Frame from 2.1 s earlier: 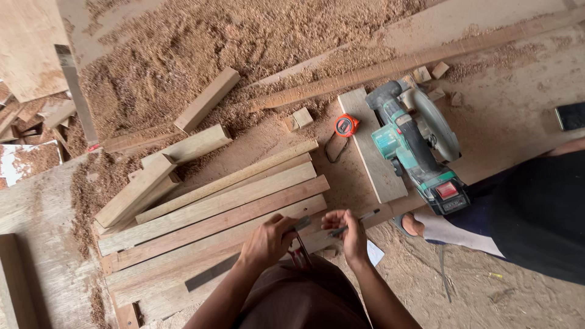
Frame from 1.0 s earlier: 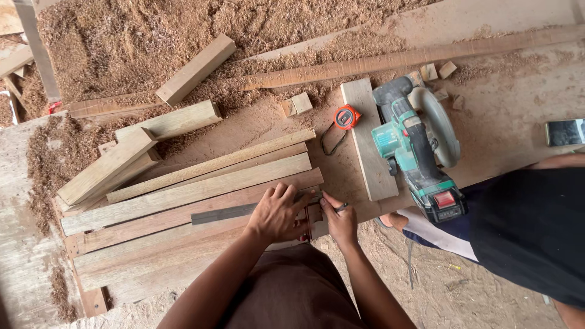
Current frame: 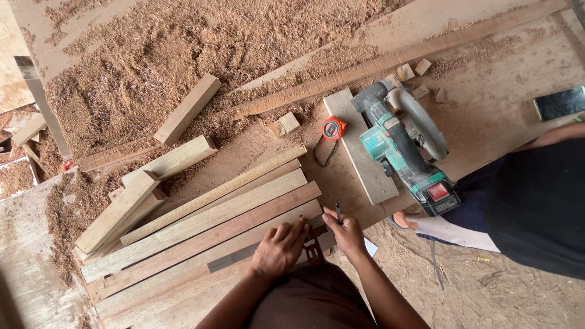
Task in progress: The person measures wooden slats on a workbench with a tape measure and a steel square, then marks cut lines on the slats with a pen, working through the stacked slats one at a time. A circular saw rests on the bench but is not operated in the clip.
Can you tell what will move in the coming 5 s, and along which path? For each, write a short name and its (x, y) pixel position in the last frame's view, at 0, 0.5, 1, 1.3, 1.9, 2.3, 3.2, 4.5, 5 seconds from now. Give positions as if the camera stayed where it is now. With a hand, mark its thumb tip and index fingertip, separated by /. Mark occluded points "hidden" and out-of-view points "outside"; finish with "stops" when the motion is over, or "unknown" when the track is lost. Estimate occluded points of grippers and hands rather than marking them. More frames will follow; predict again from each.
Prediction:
steel combination square with red head: (251, 249) (256, 249) (251, 255) (251, 252) (206, 204) (192, 212) stops
orange tape measure: (334, 129) (334, 129) (334, 129) (334, 129) (326, 134) (283, 252) (276, 258) (227, 248) (211, 250)
ballpoint pen: (338, 214) (345, 213) (344, 213) (345, 208) (323, 133) (325, 157) (330, 212) (341, 187) (340, 191)
left hand: (299, 241)/(307, 223) (305, 253)/(304, 226) (300, 246)/(303, 225) (297, 244)/(301, 228) (203, 194)/(184, 164) (292, 275)/(278, 225) (282, 260)/(285, 233) (224, 254)/(239, 237) (226, 260)/(236, 234)
right hand: (324, 214)/(322, 212) (327, 215)/(324, 214) (324, 216)/(325, 209) (332, 204)/(337, 216) (318, 138)/(338, 124) (285, 261)/(284, 255) (316, 230)/(316, 230) (322, 198)/(325, 201) (320, 201)/(324, 200)

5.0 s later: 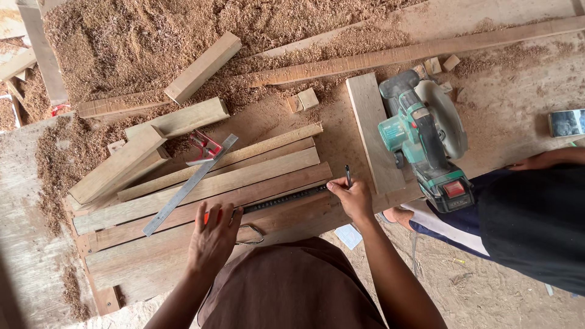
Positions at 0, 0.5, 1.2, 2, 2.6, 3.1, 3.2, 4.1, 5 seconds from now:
orange tape measure: (210, 218) (219, 219) (237, 209) (242, 214) (263, 210) stops
ballpoint pen: (348, 176) (350, 175) (348, 171) (349, 176) (349, 180) (361, 221) (349, 228) (339, 225) (338, 226)
left hand: (226, 229)/(239, 205) (255, 225)/(259, 206) (272, 221)/(290, 197) (284, 221)/(299, 196) (314, 227)/(319, 191) (315, 225)/(319, 189) (314, 224)/(318, 189) (312, 215)/(318, 189) (311, 218)/(318, 189)
right hand: (327, 183)/(330, 183) (328, 182)/(329, 185) (325, 180)/(333, 187) (325, 181)/(329, 184) (326, 183)/(332, 190) (357, 203)/(345, 204) (337, 209)/(337, 205) (328, 205)/(331, 203) (327, 207)/(331, 203)

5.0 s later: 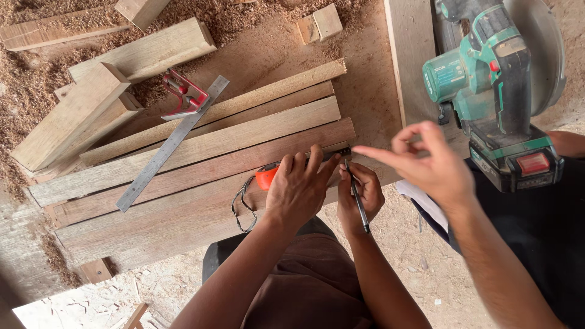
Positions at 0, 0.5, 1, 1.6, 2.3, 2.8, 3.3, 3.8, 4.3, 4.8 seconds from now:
orange tape measure: (267, 177) (249, 184) (257, 176) (260, 178) (265, 175) (267, 174) (267, 174) (257, 175) stops
ballpoint pen: (357, 196) (338, 204) (342, 206) (347, 197) (343, 201) (341, 200) (374, 176) (361, 151) (355, 147) (356, 146)
left hand: (324, 187)/(336, 152) (292, 187)/(301, 160) (287, 186)/(296, 162) (293, 189)/(300, 162) (296, 189)/(300, 163) stops
right hand: (344, 172)/(350, 168) (326, 175)/(329, 162) (331, 176)/(340, 161) (320, 174)/(330, 171) (316, 173)/(327, 174) (317, 172)/(326, 174) (335, 159)/(340, 160) (318, 146)/(334, 153) (314, 148)/(334, 152) (313, 148)/(333, 152)

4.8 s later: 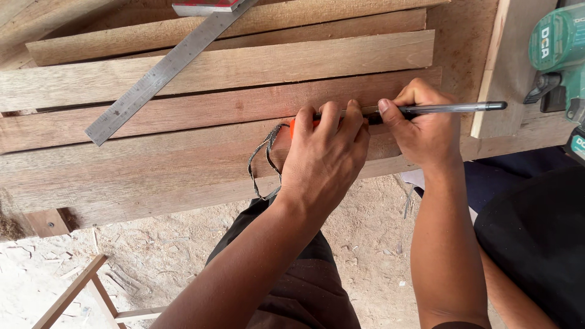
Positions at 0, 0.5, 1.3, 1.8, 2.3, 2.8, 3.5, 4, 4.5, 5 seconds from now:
orange tape measure: (294, 127) (294, 126) (296, 126) (297, 125) (323, 135) (276, 190) (320, 134) (337, 119) (351, 112) (353, 116)
ballpoint pen: (439, 109) (457, 116) (438, 132) (442, 127) (425, 143) (400, 134) (410, 150) (413, 148) (426, 132) (435, 119)
left hand: (343, 156)/(355, 124) (344, 154)/(357, 120) (356, 144)/(354, 127) (354, 146)/(352, 130) (356, 141)/(351, 140) (282, 202)/(291, 183) (323, 149)/(328, 142) (334, 133)/(343, 125) (347, 128)/(352, 126) (343, 132)/(344, 128)
right hand: (378, 102)/(397, 113) (397, 101)/(408, 115) (384, 112)/(399, 129) (385, 112)/(401, 127) (404, 118)/(413, 111) (373, 124)/(403, 106) (378, 131)/(406, 103) (387, 125)/(405, 98) (402, 104)/(400, 97) (401, 98)/(401, 96)

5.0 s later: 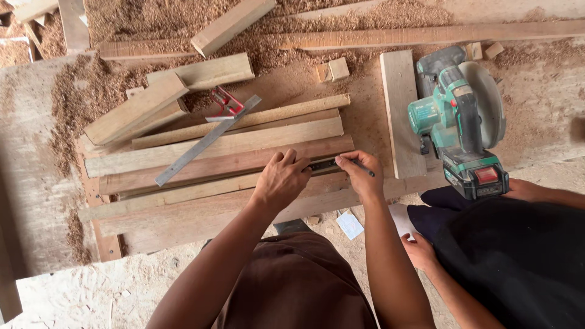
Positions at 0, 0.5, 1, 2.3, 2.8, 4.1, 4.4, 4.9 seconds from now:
ballpoint pen: (359, 166) (366, 170) (355, 170) (361, 163) (359, 154) (355, 154) (354, 153) (360, 151)
right hand: (336, 155)/(337, 154) (349, 154)/(351, 154) (326, 165)/(330, 162) (323, 168)/(334, 170) (327, 155)/(334, 160) (321, 158)/(331, 163) (321, 158)/(331, 162) (329, 152)/(336, 155)

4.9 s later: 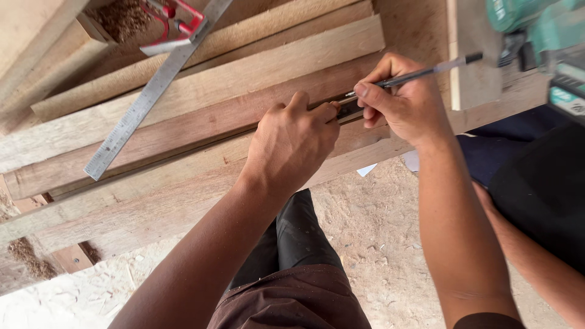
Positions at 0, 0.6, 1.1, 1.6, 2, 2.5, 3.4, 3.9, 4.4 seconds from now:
orange tape measure: (343, 110) (346, 110) (322, 167) (354, 137) (350, 132) stops
ballpoint pen: (416, 75) (444, 157) (429, 160) (422, 147) (416, 127) (421, 141) (414, 139) (407, 142) (427, 159)
reddish wooden slat: (187, 197) (187, 197) (187, 197) (196, 193) (201, 199) (204, 195) (206, 189) stops
left hand: (321, 134)/(318, 134) (331, 130)/(329, 127) (312, 183)/(317, 175) (341, 154)/(339, 152) (339, 151)/(336, 150) (338, 166)/(335, 150) (329, 157)/(332, 147) (331, 159)/(330, 147) (331, 166)/(327, 160)
right hand: (362, 83)/(371, 87) (426, 126)/(423, 117) (399, 133)/(401, 124) (387, 118)/(386, 112) (379, 110)/(379, 107) (381, 117)/(379, 108) (375, 118)/(381, 115) (378, 122)/(384, 119) (383, 129)/(381, 125)

